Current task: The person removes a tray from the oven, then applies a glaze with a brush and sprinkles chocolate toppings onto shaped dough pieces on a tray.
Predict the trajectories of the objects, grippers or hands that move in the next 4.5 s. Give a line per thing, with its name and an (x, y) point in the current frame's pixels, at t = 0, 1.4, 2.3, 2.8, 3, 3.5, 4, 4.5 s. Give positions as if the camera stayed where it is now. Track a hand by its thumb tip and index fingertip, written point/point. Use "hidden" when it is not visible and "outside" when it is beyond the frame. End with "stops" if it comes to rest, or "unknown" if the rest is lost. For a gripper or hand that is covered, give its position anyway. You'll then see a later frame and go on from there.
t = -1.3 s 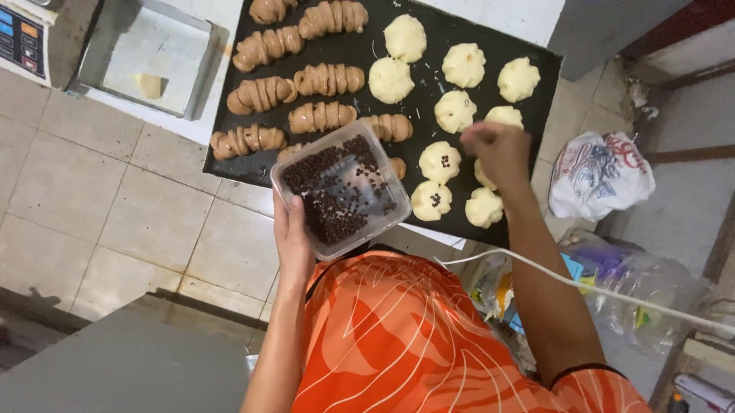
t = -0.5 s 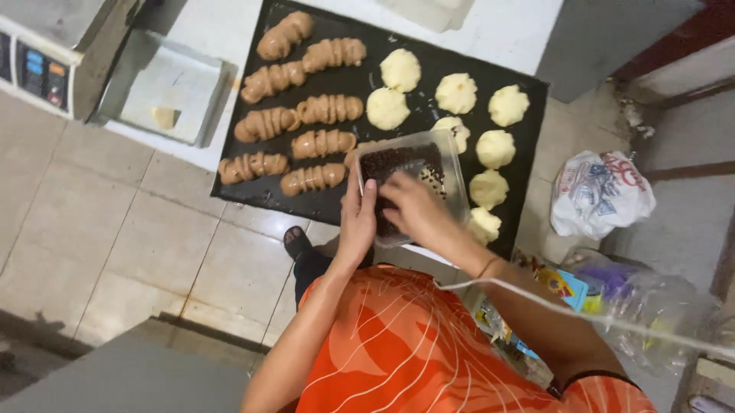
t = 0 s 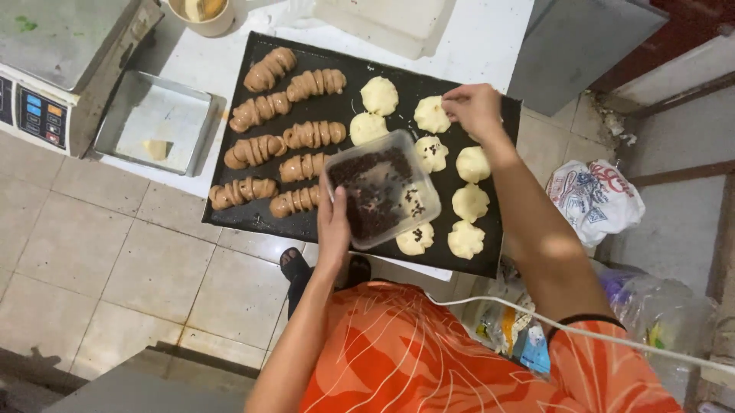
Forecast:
clear plastic tub of chocolate chips: (381, 189) (437, 206) (397, 211) (406, 218) (417, 220) (426, 198) (364, 206) (362, 219)
left hand: (341, 185)/(323, 164) (405, 188)/(388, 167) (360, 202)/(340, 182) (369, 211)/(351, 185) (387, 212)/(370, 185) (390, 188)/(370, 166) (325, 204)/(303, 188) (318, 225)/(302, 201)
right hand: (446, 108)/(443, 98) (425, 212)/(422, 200) (490, 165)/(489, 160) (492, 197)/(486, 191) (456, 217)/(453, 205) (481, 219)/(480, 208) (479, 232)/(482, 226) (354, 255)/(347, 244)

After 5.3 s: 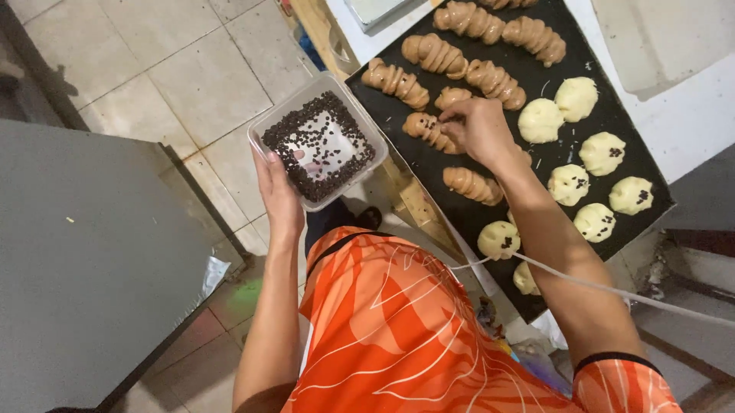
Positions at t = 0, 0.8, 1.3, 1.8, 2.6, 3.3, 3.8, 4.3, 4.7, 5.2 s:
clear plastic tub of chocolate chips: (318, 141) (341, 134) (355, 134) (372, 109) (278, 82) (307, 70) (358, 62) (327, 55) (320, 50) (315, 50)
left hand: (269, 153)/(250, 132) (296, 143)/(273, 119) (311, 134)/(289, 109) (323, 106)/(307, 76) (220, 76)/(209, 59) (254, 53)/(246, 28) (308, 44)/(303, 19) (265, 42)/(258, 26) (258, 36)/(251, 19) (255, 37)/(245, 20)
right hand: (441, 132)/(437, 123) (464, 94)/(457, 93) (485, 107)/(484, 102) (359, 167)/(356, 122) (395, 78)/(388, 72) (379, 83)/(379, 65) (350, 72)/(348, 61) (422, 44)/(421, 32) (450, 51)/(447, 41) (460, 2)/outside

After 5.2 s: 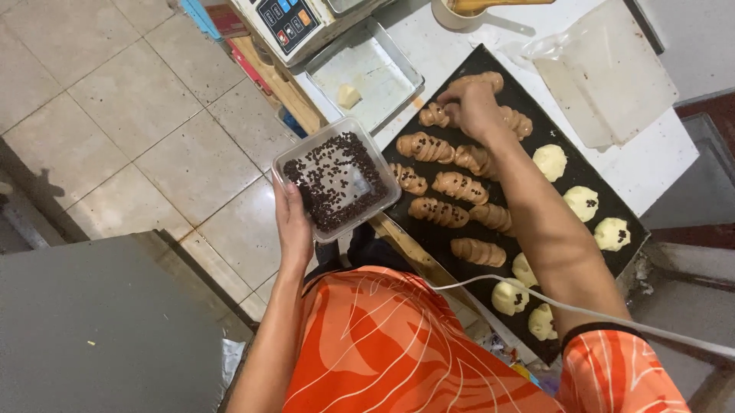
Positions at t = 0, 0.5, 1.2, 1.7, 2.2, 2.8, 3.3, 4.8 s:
clear plastic tub of chocolate chips: (336, 179) (337, 174) (349, 161) (351, 162) (414, 161) (423, 159) (390, 166) (372, 186)
left hand: (288, 184)/(271, 162) (292, 179)/(273, 159) (308, 165)/(285, 146) (310, 163)/(286, 143) (373, 151)/(356, 125) (381, 146)/(366, 121) (350, 160)/(330, 136) (321, 182)/(309, 159)
right hand: (443, 109)/(437, 105) (462, 111)/(465, 104) (490, 81)/(482, 79) (498, 76)/(491, 72) (395, 202)/(391, 176) (508, 116)/(502, 109) (530, 119)/(523, 117) (485, 165)/(482, 158)

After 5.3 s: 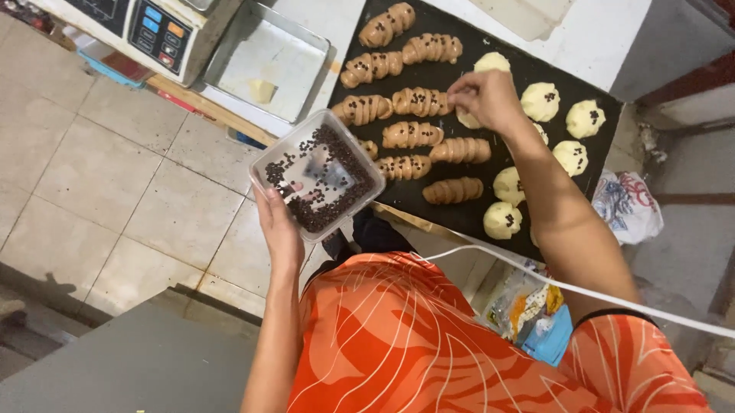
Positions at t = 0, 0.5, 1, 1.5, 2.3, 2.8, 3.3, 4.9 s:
clear plastic tub of chocolate chips: (317, 174) (329, 177) (370, 190) (339, 192) (341, 234) (328, 263) (326, 214) outside
left hand: (270, 187)/(248, 167) (287, 183)/(268, 161) (344, 180)/(323, 155) (315, 204)/(295, 185) (350, 283)/(313, 266) (326, 321)/(296, 308) (277, 250)/(265, 234) outside
right hand: (449, 99)/(447, 99) (475, 147)/(471, 141) (366, 238)/(362, 216) (448, 192)/(447, 183) (485, 162)/(485, 159) (486, 148)/(479, 145) (390, 197)/(369, 175) outside

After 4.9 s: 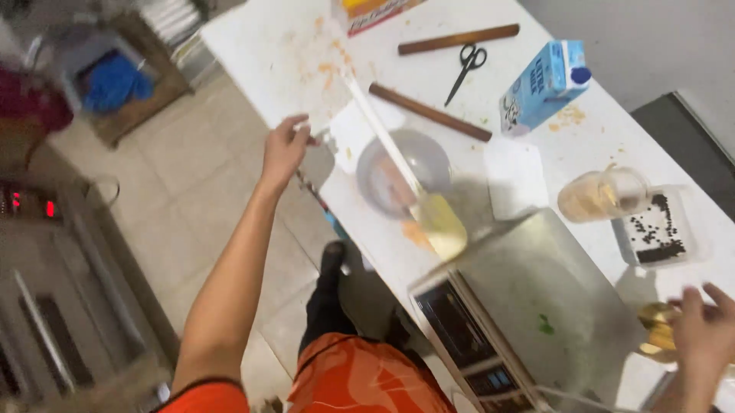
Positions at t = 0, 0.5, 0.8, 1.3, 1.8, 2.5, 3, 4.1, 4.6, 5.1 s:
left hand: (306, 127)/(309, 117) outside (398, 2)/outside (467, 121)/(475, 116) unknown

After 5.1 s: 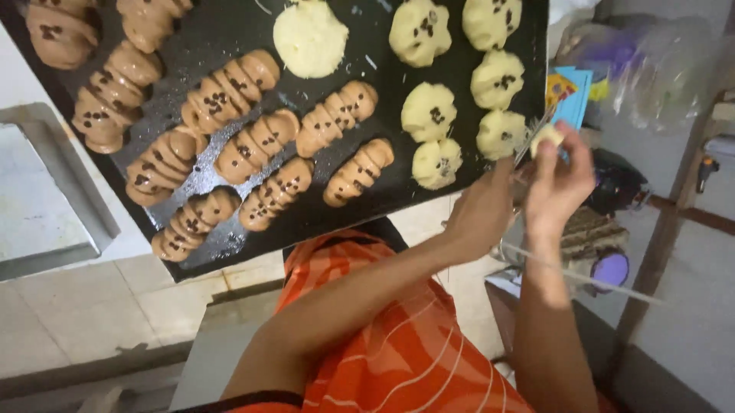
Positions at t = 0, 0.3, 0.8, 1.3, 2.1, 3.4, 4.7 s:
small metal hand grater: (535, 135) (526, 97) (530, 88) (451, 105) (441, 23) outside outside
small chunk of pale cheese: (547, 140) (544, 89) (550, 79) (450, 138) (433, 56) outside outside
left hand: (504, 197)/(515, 172) (508, 156)/(508, 132) (501, 154)/(512, 126) (435, 173)/(442, 161) (421, 109)/(430, 91) (513, 58)/(516, 49) (434, 17)/outside
right hand: (548, 144)/(559, 129) (541, 101)/(549, 80) (547, 89)/(549, 78) (453, 141)/(458, 114) (444, 41)/(452, 23) outside outside

